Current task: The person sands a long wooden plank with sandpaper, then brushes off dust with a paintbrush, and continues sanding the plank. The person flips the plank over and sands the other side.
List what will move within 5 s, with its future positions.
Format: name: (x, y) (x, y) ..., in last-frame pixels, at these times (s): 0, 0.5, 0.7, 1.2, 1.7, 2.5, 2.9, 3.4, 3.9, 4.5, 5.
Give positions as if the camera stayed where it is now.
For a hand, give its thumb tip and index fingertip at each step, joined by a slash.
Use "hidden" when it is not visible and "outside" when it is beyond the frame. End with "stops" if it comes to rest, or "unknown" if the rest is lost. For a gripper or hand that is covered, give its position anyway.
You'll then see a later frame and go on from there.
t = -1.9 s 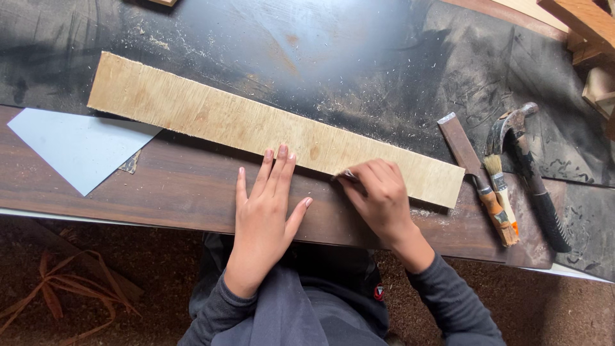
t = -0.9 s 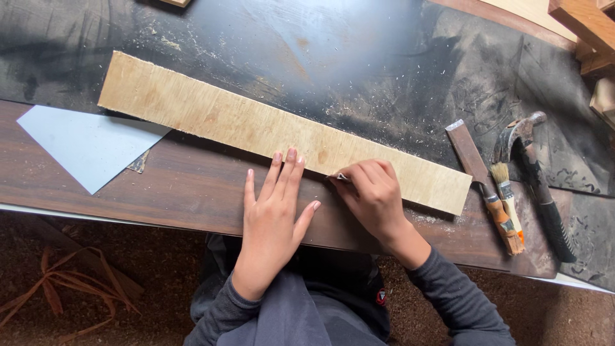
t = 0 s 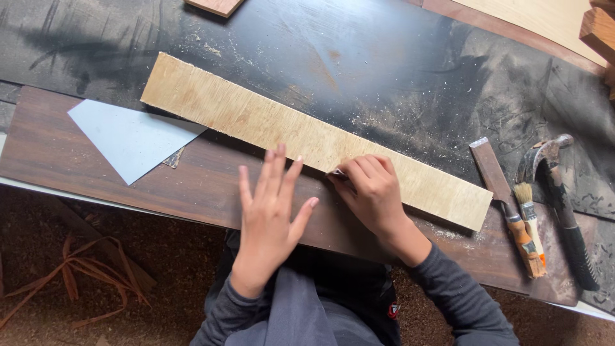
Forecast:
small folded dark red sandpaper: (338, 173) (319, 166) (344, 172) (367, 165) (437, 213) (473, 227) (459, 220) stops
paintbrush with orange-tipped handle: (530, 223) (530, 223) (530, 223) (530, 223) (530, 223) (530, 223) (515, 206) (500, 204) (529, 211) (517, 223) (499, 204)
left hand: (314, 200)/(297, 157) (299, 191)/(286, 152) (300, 190)/(285, 152) (302, 192)/(286, 151) (407, 233)/(416, 196) (465, 269)/(482, 239) (452, 272)/(473, 234) (452, 270)/(472, 234) (452, 269)/(470, 233) (456, 270)/(471, 230) (455, 285)/(469, 244)
right hand: (332, 176)/(343, 170) (312, 170)/(322, 163) (334, 178)/(343, 171) (358, 168)/(366, 166) (440, 209)/(446, 207) (491, 227)/(507, 214) (511, 218)/(525, 210) (503, 218)/(512, 213) (533, 234)/(530, 223) (525, 239)/(516, 221) (503, 199)/(493, 197)

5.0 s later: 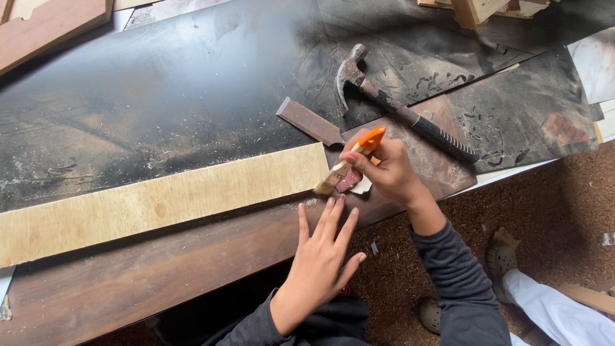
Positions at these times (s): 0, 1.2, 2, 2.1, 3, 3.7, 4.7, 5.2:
paintbrush with orange-tipped handle: (352, 160) (332, 152) (320, 156) (320, 138) (304, 135) (281, 167) (272, 162) (269, 173)
left hand: (363, 256)/(353, 210) (361, 252)/(348, 205) (360, 247)/(344, 202) (360, 248)/(343, 202) (360, 246)/(343, 203) (359, 245)/(342, 204) (354, 246)/(331, 199) (350, 246)/(332, 201)
right hand: (346, 156)/(345, 156) (325, 144)/(327, 147) (314, 148)/(315, 150) (316, 135)/(316, 132) (301, 136)/(303, 136) (276, 163)/(277, 164) (265, 161)/(268, 161) (261, 163)/(266, 169)

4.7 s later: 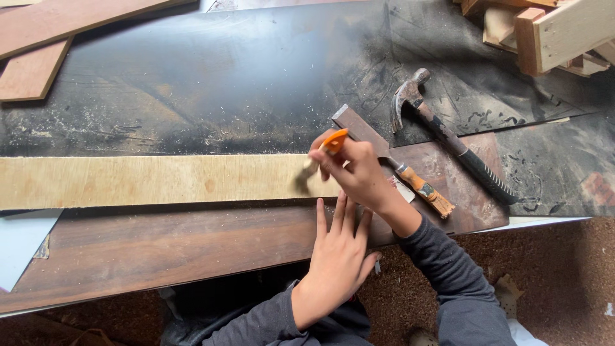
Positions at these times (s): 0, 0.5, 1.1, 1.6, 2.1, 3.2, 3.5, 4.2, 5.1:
paintbrush with orange-tipped handle: (321, 157) (317, 166) (327, 153) (310, 166) (295, 169) (266, 139) (259, 172) (255, 151) (240, 171)
left hand: (377, 256)/(364, 205) (372, 255)/(364, 207) (374, 256)/(364, 208) (369, 254)/(351, 202) (362, 257)/(349, 206) (359, 255)/(344, 210) (359, 252)/(344, 208) (360, 254)/(342, 212) (334, 246)/(309, 197)
right hand: (314, 155)/(314, 156) (311, 156)/(312, 163) (323, 144)/(317, 151) (305, 156)/(302, 160) (288, 161)/(288, 166) (261, 148)/(263, 140) (253, 170)/(252, 170) (245, 155)/(248, 148) (228, 164)/(234, 165)

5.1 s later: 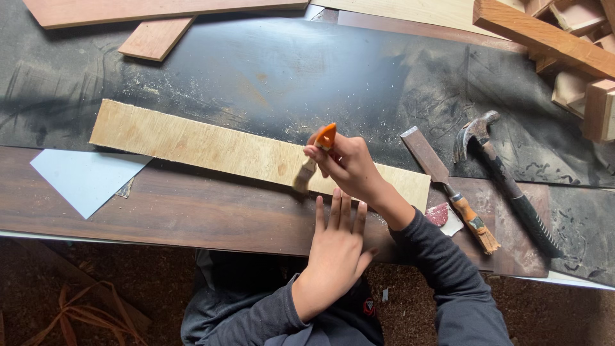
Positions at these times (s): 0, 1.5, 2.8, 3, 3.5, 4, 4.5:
paintbrush with orange-tipped handle: (314, 159) (317, 128) (299, 145) (300, 146) (300, 146) (298, 148) (281, 162)
right hand: (308, 150)/(309, 153) (310, 132)/(313, 126) (296, 142)/(293, 147) (295, 143)/(293, 148) (294, 144)/(292, 150) (291, 146)/(290, 151) (274, 159)/(280, 162)

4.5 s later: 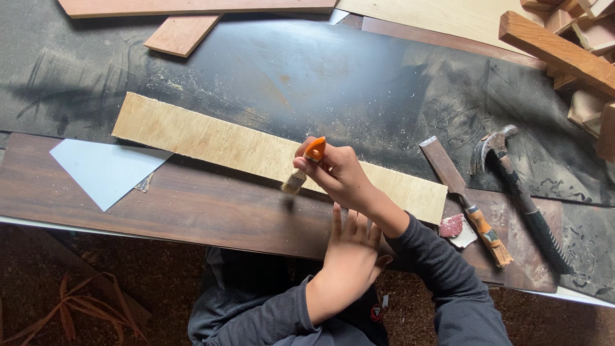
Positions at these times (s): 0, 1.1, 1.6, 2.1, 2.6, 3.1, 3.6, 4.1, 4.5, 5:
paintbrush with orange-tipped handle: (304, 166) (297, 160) (292, 143) (296, 115) (278, 136) (275, 140) (271, 108) (271, 131) (275, 120) (268, 95)
left hand: (386, 261)/(372, 219) (372, 253)/(361, 207) (354, 243)/(338, 195) (357, 243)/(341, 195) stops
right hand: (297, 162)/(302, 166) (290, 151)/(294, 156) (283, 139)/(286, 138) (293, 112)/(291, 115) (268, 133)/(268, 133) (266, 130)/(267, 136) (267, 114)/(266, 110) (262, 124)/(263, 126) (271, 111)/(268, 118) (266, 107)/(264, 100)

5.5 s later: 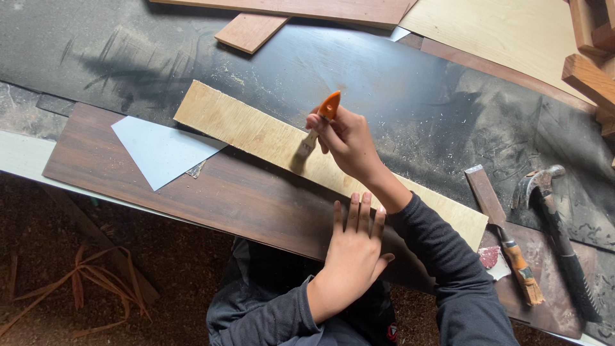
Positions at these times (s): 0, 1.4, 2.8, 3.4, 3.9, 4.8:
paintbrush with orange-tipped handle: (318, 128) (297, 112) (282, 121) (288, 131) (284, 88) (270, 76)
left hand: (390, 259)/(378, 207) (390, 258)/(375, 211) (349, 222)/(327, 180) (333, 217)/(305, 172) (323, 210)/(300, 177) (313, 203)/(286, 168)
right hand: (312, 120)/(308, 125) (296, 105)/(291, 107) (279, 106)/(276, 113) (289, 107)/(285, 121) (292, 85)/(283, 85) (280, 75)/(269, 75)

